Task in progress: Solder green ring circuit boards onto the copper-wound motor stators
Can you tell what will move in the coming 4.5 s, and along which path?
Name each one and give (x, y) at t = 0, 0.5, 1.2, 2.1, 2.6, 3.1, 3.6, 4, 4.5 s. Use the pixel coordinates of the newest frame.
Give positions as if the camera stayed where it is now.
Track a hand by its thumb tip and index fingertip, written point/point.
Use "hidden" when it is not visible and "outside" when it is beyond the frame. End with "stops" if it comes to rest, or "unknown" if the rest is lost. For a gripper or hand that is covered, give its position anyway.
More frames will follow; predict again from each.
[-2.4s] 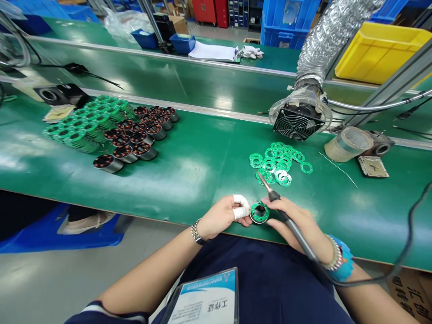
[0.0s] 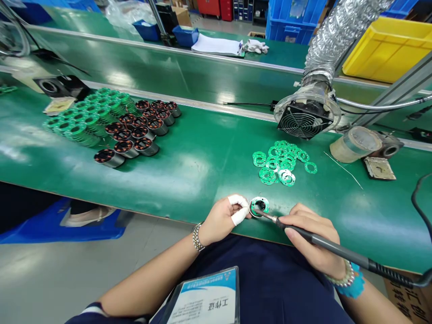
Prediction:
soldering iron: (316, 239) (319, 241) (283, 218) stops
left hand: (251, 211)/(247, 212) (252, 211)/(248, 212) (252, 217)/(249, 213) (243, 218)/(250, 212) (251, 214)/(248, 215) (250, 210)/(248, 217) (250, 211)/(249, 211) (257, 211)/(251, 214) (242, 227)/(258, 214)
right hand: (289, 229)/(278, 223) (291, 230)/(282, 221) (263, 216)/(263, 201) (263, 217)/(263, 204) stops

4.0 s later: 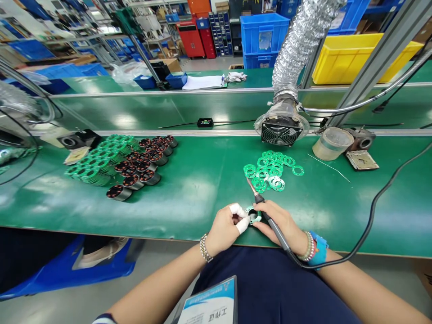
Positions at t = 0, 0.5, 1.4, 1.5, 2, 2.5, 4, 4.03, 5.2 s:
left hand: (250, 218)/(245, 222) (240, 236)/(252, 221) (243, 219)/(243, 227) (241, 219)/(242, 226) (242, 219)/(244, 223) (244, 220)/(243, 221) (243, 222)/(249, 218) (244, 221)/(248, 219) (247, 214)/(248, 219)

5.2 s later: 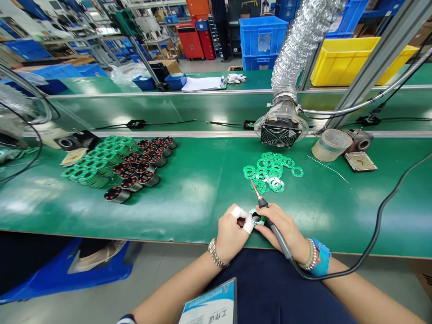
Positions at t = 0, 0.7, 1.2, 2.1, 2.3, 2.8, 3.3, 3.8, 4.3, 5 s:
soldering iron: (273, 226) (293, 211) (339, 176) (282, 192) (291, 196) (286, 222) (275, 224) (271, 224) (277, 224) (311, 231)
stator with green ring board: (256, 219) (261, 215) (222, 122) (169, 128) stops
copper-wound motor stator: (149, 179) (149, 179) (149, 179) (149, 179) (147, 179) (144, 177) (219, 215) (242, 225) (243, 228) (243, 218)
green ring circuit board: hidden hidden hidden hidden hidden (274, 217) (266, 217) (260, 220) (263, 218) (266, 215)
left hand: (247, 216)/(248, 221) (252, 232)/(257, 205) (231, 148)/(226, 143) (200, 177)/(195, 164) (172, 182)/(163, 167) (158, 182)/(152, 168) (226, 224)/(225, 207) (246, 243)/(244, 210) (249, 237)/(248, 218) (246, 226)/(253, 210)
right hand: (259, 226)/(255, 215) (276, 209)/(277, 195) (327, 164)/(329, 159) (277, 190)/(272, 183) (279, 194)/(275, 185) (277, 223)/(271, 212) (266, 224)/(261, 215) (259, 221)/(254, 216) (264, 220)/(262, 210) (289, 225)/(282, 219)

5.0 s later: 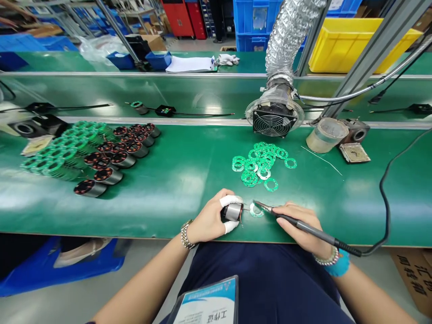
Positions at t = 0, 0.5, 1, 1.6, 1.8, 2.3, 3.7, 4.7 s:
soldering iron: (302, 225) (300, 225) (299, 225) (302, 225) (302, 225) (290, 226) (265, 215) (271, 213)
copper-wound motor stator: (232, 212) (234, 211) (233, 211) (234, 212) (234, 212) (238, 213) (238, 215) (241, 215)
green ring circuit board: (257, 209) (257, 209) (257, 209) (257, 209) (257, 209) (267, 211) (248, 206) (241, 213)
left hand: (236, 220)/(243, 204) (236, 220)/(244, 202) (237, 220)/(244, 201) (237, 221)/(244, 202) (238, 220)/(244, 203) (247, 228)/(245, 205) (246, 224)/(236, 200) (242, 226)/(236, 196)
right hand: (280, 219)/(272, 213) (278, 221)/(270, 218) (277, 220)/(269, 217) (280, 219)/(272, 217) (279, 219)/(272, 213) (277, 219)/(268, 212) (245, 217)/(245, 194) (250, 225)/(248, 199)

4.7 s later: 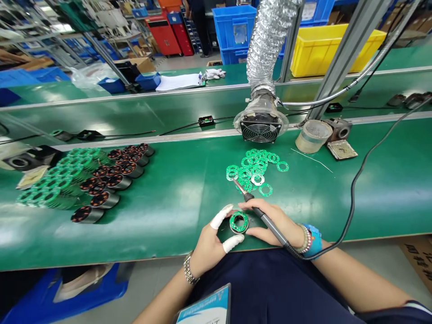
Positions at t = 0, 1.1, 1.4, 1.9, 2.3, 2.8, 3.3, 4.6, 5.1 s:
soldering iron: (265, 219) (262, 216) (259, 217) (260, 216) (266, 220) (265, 222) (262, 227) (256, 222) (253, 222)
left hand: (240, 235)/(232, 206) (236, 230)/(238, 213) (239, 234)/(238, 216) (242, 237)/(236, 218) (243, 235)/(242, 211) (246, 237)/(244, 214) (232, 229)/(234, 230) (238, 224)/(234, 223) (238, 224)/(234, 228)
right hand: (247, 234)/(242, 207) (251, 219)/(244, 201) (251, 219)/(243, 199) (251, 216)/(243, 201) (257, 218)/(250, 203) (253, 223)/(245, 210) (246, 234)/(239, 216) (240, 218)/(234, 210) (238, 220)/(229, 211)

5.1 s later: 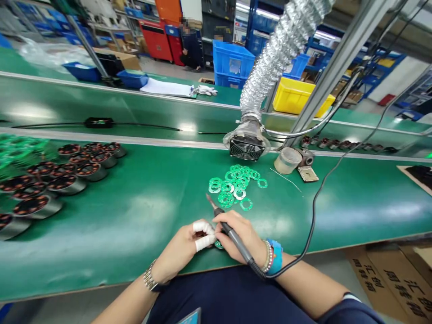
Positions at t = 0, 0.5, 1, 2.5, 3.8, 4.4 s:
soldering iron: (234, 235) (236, 241) (262, 245) (239, 243) (264, 255) (243, 240)
right hand: (218, 233)/(211, 224) (223, 236)/(216, 230) (242, 245)/(232, 243) (223, 238)/(217, 232) (244, 252)/(232, 251) (231, 243)/(220, 238)

